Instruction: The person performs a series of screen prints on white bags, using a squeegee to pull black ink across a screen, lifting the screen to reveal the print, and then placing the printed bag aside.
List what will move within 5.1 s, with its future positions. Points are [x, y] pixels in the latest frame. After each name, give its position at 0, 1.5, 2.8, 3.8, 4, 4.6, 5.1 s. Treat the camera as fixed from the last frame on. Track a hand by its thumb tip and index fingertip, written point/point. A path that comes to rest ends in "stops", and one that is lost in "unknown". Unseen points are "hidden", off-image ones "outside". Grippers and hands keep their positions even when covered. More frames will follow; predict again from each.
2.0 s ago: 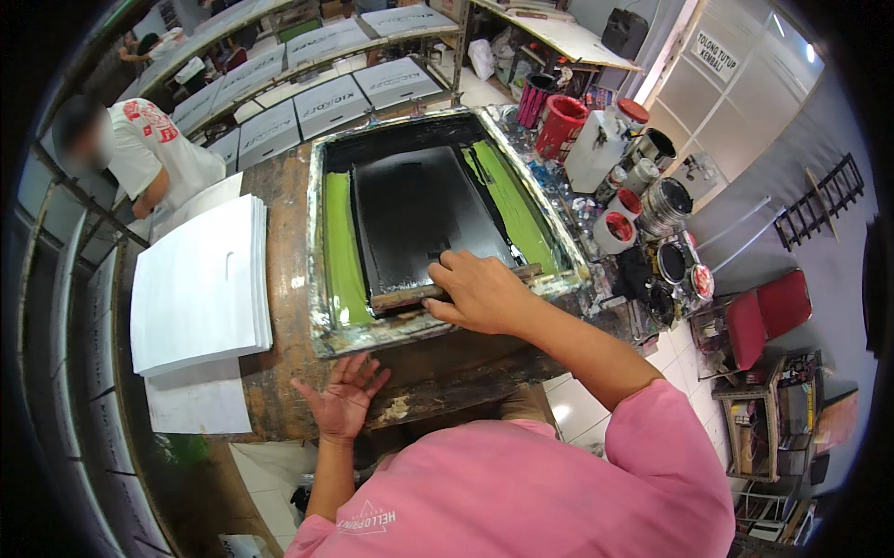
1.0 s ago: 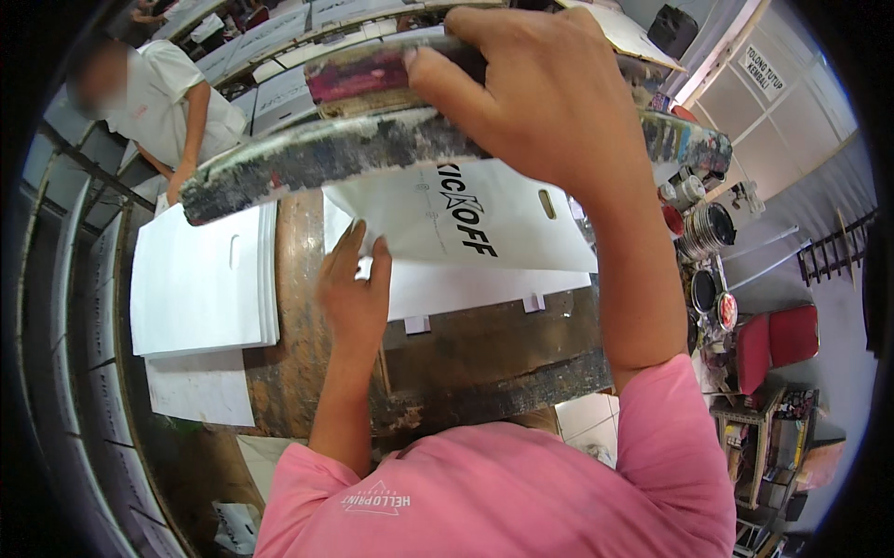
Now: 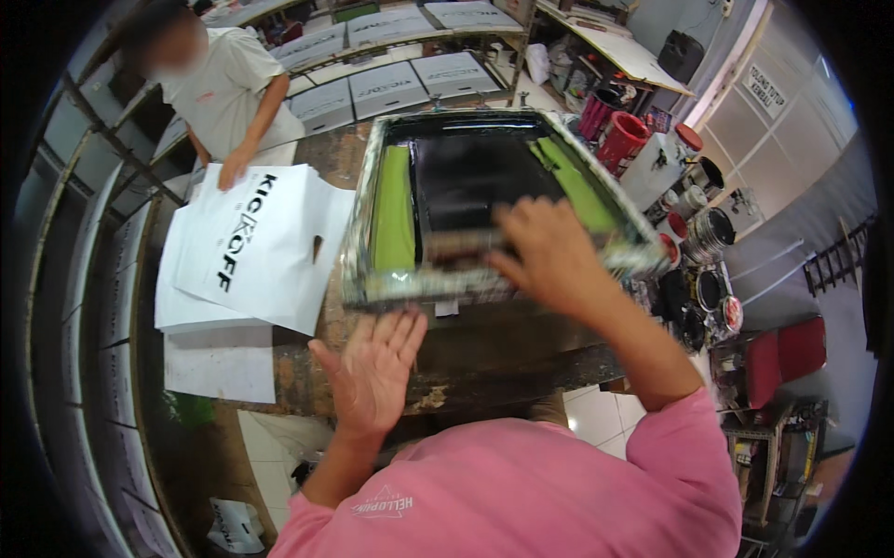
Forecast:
wooden squeegee: [510, 246] [488, 212] [529, 102] [527, 100] [526, 99] [506, 302] [486, 218]
screen printing frame: [489, 202] [489, 228] [499, 137] [489, 139] [491, 134] [481, 213] [483, 223]
white KICKOFF bag: [509, 210] [509, 210] [509, 210] [299, 272] [263, 267] stops
left hand: [304, 339]/[382, 297] [332, 370]/[396, 350] [451, 324]/[402, 292] [205, 276]/[192, 262] [172, 276]/[152, 264] [358, 335]/[417, 334] [353, 361]/[413, 362]
right hand: [492, 260]/[500, 214] [463, 226]/[475, 209] [488, 100]/[518, 90] [500, 102]/[533, 99] [502, 103]/[531, 96] [503, 323]/[503, 298] [470, 232]/[474, 212]

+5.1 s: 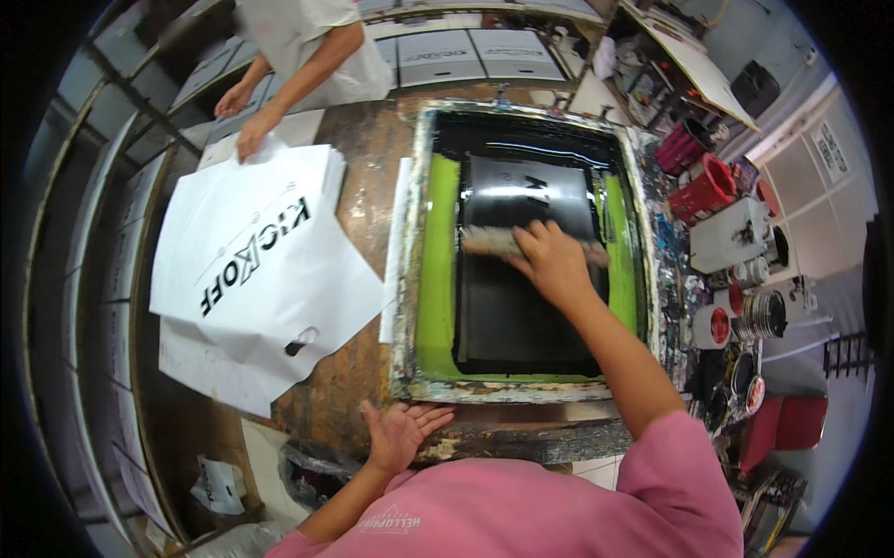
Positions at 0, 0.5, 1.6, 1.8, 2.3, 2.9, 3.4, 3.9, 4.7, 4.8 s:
wooden squeegee: [535, 247] [533, 154] [650, 260] [675, 237] [682, 169] [680, 177] [641, 239] [539, 371] [528, 150] [523, 146]
screen printing frame: [531, 251] [531, 251] [586, 248] [595, 243] [594, 190] [582, 186] [561, 197] [534, 255] stops
white KICKOFF bag: [533, 308] [533, 308] [533, 308] [533, 308] [555, 275] [308, 246] [257, 246] stops
left hand: [358, 399]/[424, 394] [339, 401]/[414, 386] [463, 369]/[422, 310] [460, 364]/[417, 319] [462, 272]/[440, 245] [197, 271]/[185, 244] [330, 445]/[362, 296] [361, 378]/[424, 376] [333, 409]/[403, 396] [331, 406]/[401, 394]
right hand: [513, 260]/[522, 237] [503, 158]/[519, 148] [601, 257]/[641, 234] [635, 222]/[669, 221] [663, 141]/[694, 180] [640, 159]/[676, 160] [611, 243]/[661, 141] [512, 389]/[520, 365] [496, 156]/[510, 147] [489, 152]/[503, 142]

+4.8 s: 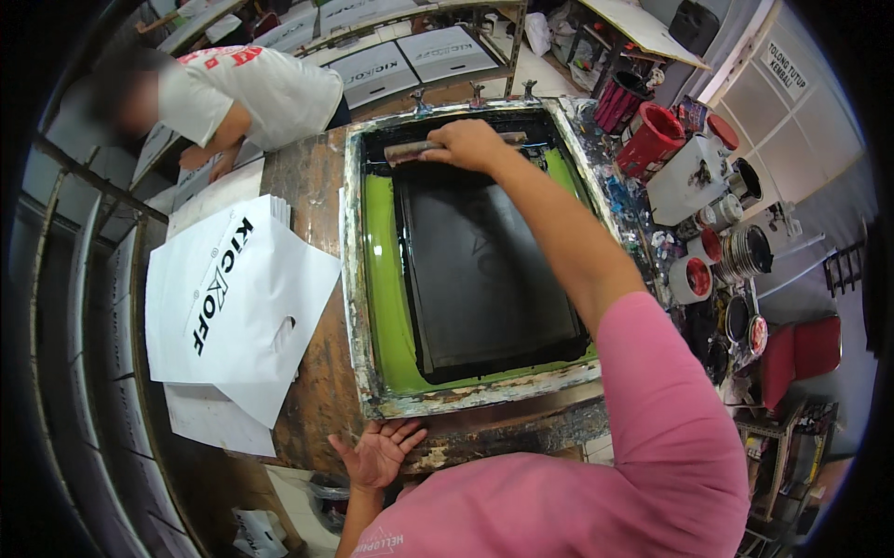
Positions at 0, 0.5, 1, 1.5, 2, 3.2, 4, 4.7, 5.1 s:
wooden squeegee: [455, 146] [492, 280] [543, 271] [539, 157] [515, 120] [527, 132] [537, 98] [550, 114] [541, 117]
screen printing frame: [482, 254] [482, 254] [524, 260] [480, 198] [467, 176] [474, 183] [479, 157] [488, 170] [511, 165]
white KICKOFF bag: [487, 298] [487, 298] [487, 298] [487, 298] [475, 273] [404, 316] [409, 331] [266, 308] [227, 222]
white KICKOFF bag: hidden hidden hidden hidden [574, 365] [574, 365] [574, 365] [574, 365] [493, 352]
left hand: [323, 436]/[385, 413] [323, 425]/[388, 400] [251, 426]/[310, 338] [447, 374]/[385, 339] [366, 305]/[350, 286] [285, 335]/[262, 321] [280, 251]/[282, 255] [151, 317]/[152, 319] [449, 376]/[447, 346]
right hand: [421, 161]/[436, 147] [459, 301]/[470, 273] [465, 304]/[501, 262] [464, 170]/[529, 143] [453, 139]/[522, 116] [467, 142]/[521, 117] [471, 109]/[522, 84] [477, 110]/[530, 84] [471, 101]/[540, 106]

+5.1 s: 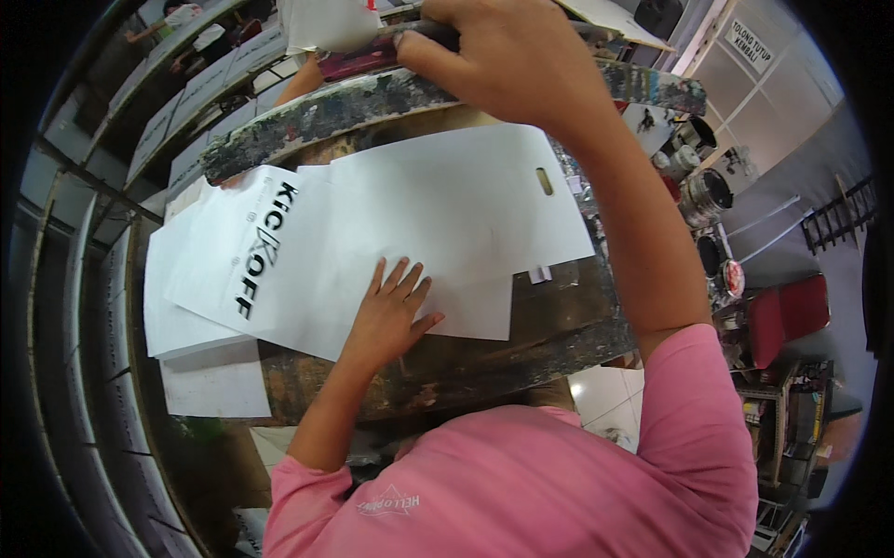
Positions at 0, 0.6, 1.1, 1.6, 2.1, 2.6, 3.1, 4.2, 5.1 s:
wooden squeegee: [461, 45] [453, 37] [443, 43] [490, 265] [461, 226] [436, 137] [500, 246] [457, 40] [489, 231]
screen printing frame: [454, 86] [455, 78] [443, 83] [459, 204] [455, 213] [455, 213] [463, 201] [434, 106] [456, 208]
white KICKOFF bag: [454, 216] [461, 213] [457, 214] hidden hidden hidden hidden [392, 242] [240, 254]
left hand: [433, 313]/[429, 285] [518, 251]/[508, 221] [527, 262]/[509, 229] [284, 357]/[363, 325] [325, 369]/[385, 364] [324, 377]/[377, 355] [273, 367]/[342, 323] [269, 279]/[246, 248] [322, 361]/[381, 343]
right hand: [418, 35]/[464, 45] [399, 19]/[457, 48] [404, 28]/[451, 40] [458, 286]/[466, 254] [441, 247]/[438, 220] [408, 152]/[420, 141] [463, 265]/[481, 237] [416, 43]/[450, 28] [481, 240]/[465, 220]

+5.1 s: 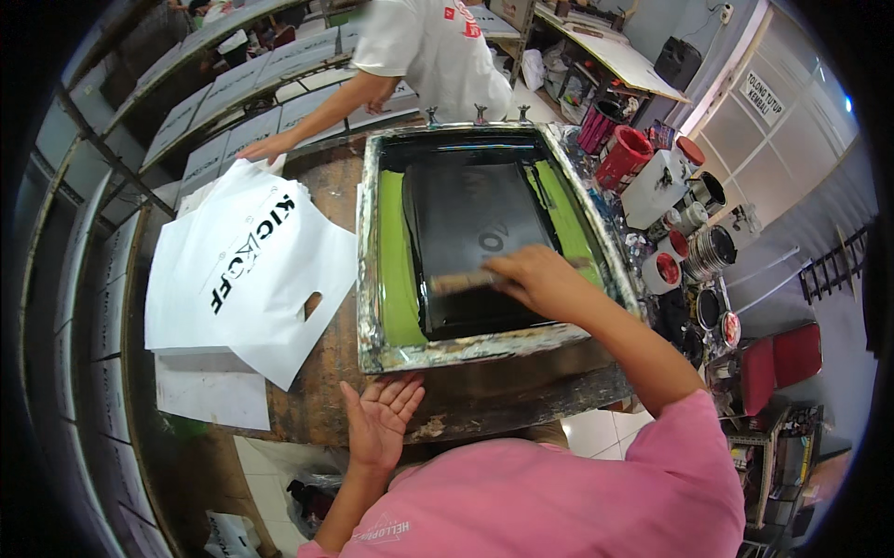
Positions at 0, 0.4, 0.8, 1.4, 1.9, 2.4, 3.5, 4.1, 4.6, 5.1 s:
wooden squeegee: [511, 275] [462, 158] [465, 213] [498, 321] [524, 246] [519, 144] [516, 115] [504, 103] [524, 146] [497, 344]
screen printing frame: [482, 244] [482, 244] [482, 244] [482, 244] [496, 228] [493, 182] [484, 159] [492, 134] [500, 176] [482, 250]
white KICKOFF bag: [573, 229] [573, 229] [573, 229] [573, 229] [573, 229] [573, 229] [300, 276] [252, 300] stops
white KICKOFF bag: hidden hidden hidden hidden hidden hidden [501, 253] [476, 258] [480, 269] [480, 269]
left hand: [336, 384]/[394, 372] [345, 381]/[393, 392] [344, 385]/[394, 392] [337, 378]/[399, 373] [332, 368]/[378, 313] [445, 340]/[391, 309] [205, 304]/[188, 272] [514, 363]/[495, 300] [507, 359]/[472, 276] [351, 373]/[414, 371]
right hand: [502, 282]/[490, 261] [447, 166]/[444, 156] [444, 226]/[452, 209] [470, 335]/[484, 314] [480, 262]/[507, 244] [476, 147]/[509, 131] [488, 117]/[514, 112] [485, 87]/[512, 113] [476, 144]/[499, 106] [474, 361]/[481, 338]

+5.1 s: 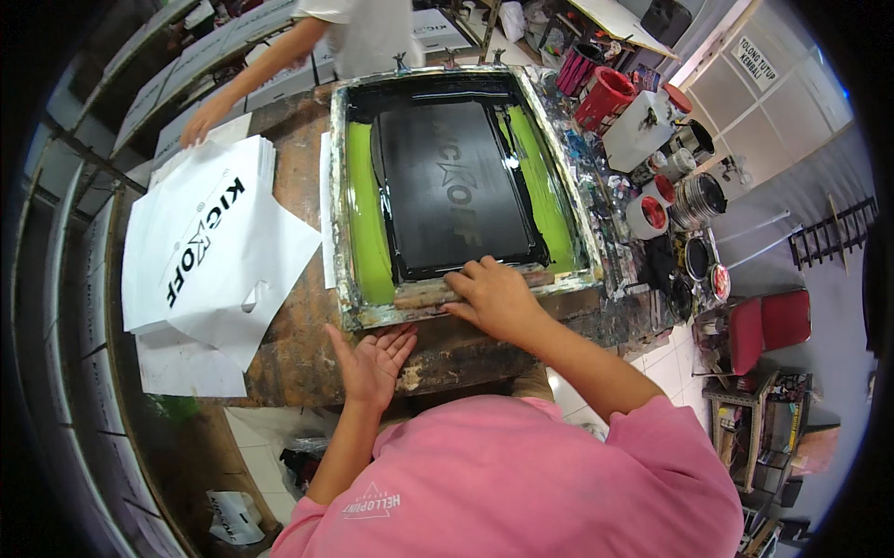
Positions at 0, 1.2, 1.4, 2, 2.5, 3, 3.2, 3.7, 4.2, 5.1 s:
wooden squeegee: [474, 289] [481, 259] [493, 238] [473, 42] [465, 6] [474, 38] [474, 46] [479, 219] [432, 99] [474, 272]
screen printing frame: [454, 188] [465, 181] [475, 172] [447, 107] [437, 76] [443, 88] [439, 88] [453, 165] [452, 195] [452, 195]
white KICKOFF bag: [450, 206] [450, 206] [450, 206] [450, 206] [420, 180] [221, 258] [200, 266] stops
left hand: [322, 327]/[389, 322] [323, 345]/[385, 322] [285, 345]/[363, 300] [416, 279]/[358, 252] [298, 226]/[274, 198] [135, 307]/[120, 293] [125, 321]/[109, 314] [266, 337]/[348, 285] [324, 342]/[366, 341] [318, 332]/[366, 325]
right hand: [450, 308]/[457, 283] [449, 271]/[464, 250] [453, 260]/[471, 227] [437, 41]/[472, 21] [435, 6]/outside [450, 35]/[491, 33] [454, 44]/[492, 39] [474, 225]/[465, 192] [416, 106]/[414, 96] [449, 291]/[460, 269]

